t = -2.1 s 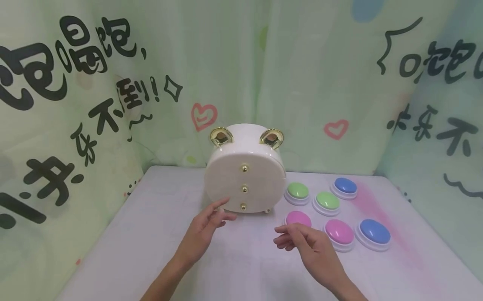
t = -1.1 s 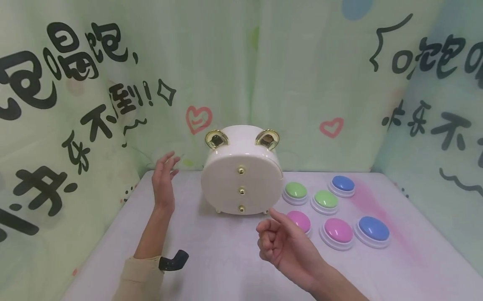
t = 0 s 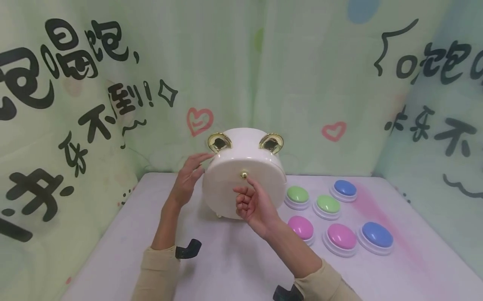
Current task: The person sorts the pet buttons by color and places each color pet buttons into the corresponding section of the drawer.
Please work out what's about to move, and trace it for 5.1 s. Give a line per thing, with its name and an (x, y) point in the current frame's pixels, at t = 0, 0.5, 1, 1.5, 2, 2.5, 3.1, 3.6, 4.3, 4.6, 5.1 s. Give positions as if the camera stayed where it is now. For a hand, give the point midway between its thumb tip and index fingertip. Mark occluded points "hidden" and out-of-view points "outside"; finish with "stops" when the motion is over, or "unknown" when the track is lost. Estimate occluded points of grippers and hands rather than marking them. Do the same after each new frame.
white drawer with gold knob: (244, 171) (245, 171) (244, 172) (244, 177) (246, 185) (247, 193) stops
right hand: (248, 183) (246, 176) (246, 175) (247, 182) (250, 191) (249, 203) (247, 217) (262, 220) (319, 183) (336, 171) (312, 172)

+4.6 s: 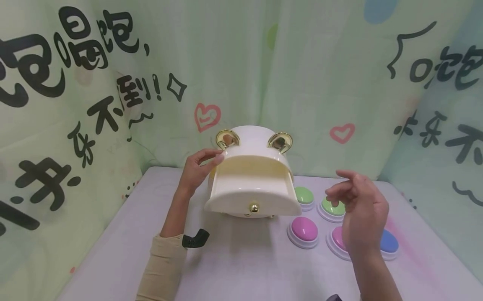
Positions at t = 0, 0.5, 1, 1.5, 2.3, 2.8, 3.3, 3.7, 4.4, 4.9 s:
green pet button: (331, 209) (331, 209) (331, 209) (331, 209) (331, 209) (331, 209) (328, 207) (328, 208) (331, 196) (336, 187)
right hand: (348, 173) (321, 173) (316, 186) (325, 198) (337, 199) (333, 204) (332, 207) (332, 206) (337, 193) (344, 183)

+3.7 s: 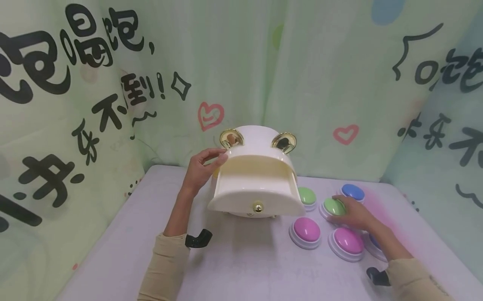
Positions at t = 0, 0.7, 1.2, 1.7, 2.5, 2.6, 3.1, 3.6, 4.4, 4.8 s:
green pet button: (334, 209) (337, 198) (341, 188) (341, 182) (333, 176) (333, 176) (326, 175) (319, 174) (301, 178) (297, 179)
right hand: (334, 207) (340, 194) (347, 185) (346, 180) (337, 176) (336, 176) (330, 176) (324, 175) (306, 178) (303, 178)

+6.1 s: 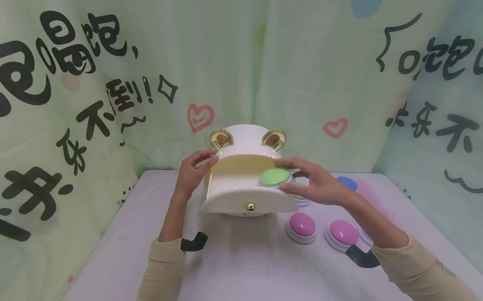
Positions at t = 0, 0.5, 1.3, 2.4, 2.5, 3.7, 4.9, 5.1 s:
right hand: (284, 175) (285, 177) (304, 165) (314, 168) (313, 170) (308, 184) (304, 190) (303, 191)

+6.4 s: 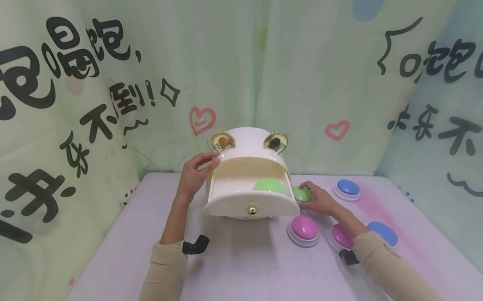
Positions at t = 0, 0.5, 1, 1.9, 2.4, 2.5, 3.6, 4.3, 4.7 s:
green pet button: (302, 196) (302, 196) (302, 192) (309, 182) (313, 177) (313, 176) (299, 170) (276, 175) (269, 174)
right hand: (304, 196) (303, 195) (306, 191) (317, 182) (321, 179) (321, 178) (310, 174) (289, 175) (280, 173)

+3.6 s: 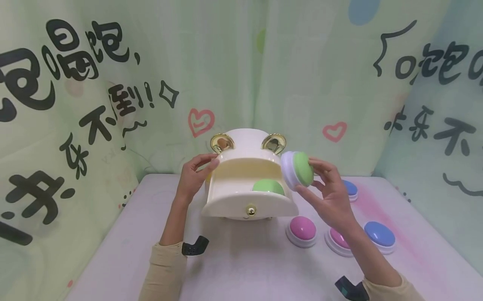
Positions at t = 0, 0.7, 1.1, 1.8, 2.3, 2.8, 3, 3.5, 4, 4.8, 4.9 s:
green pet button: (297, 171) (275, 175) (267, 175) (254, 174) (245, 175) (240, 176) (238, 176) (237, 178) stops
right hand: (308, 174) (287, 176) (279, 173) (264, 172) (254, 173) (249, 174) (247, 176) (251, 173) (254, 171) (264, 185) (263, 190)

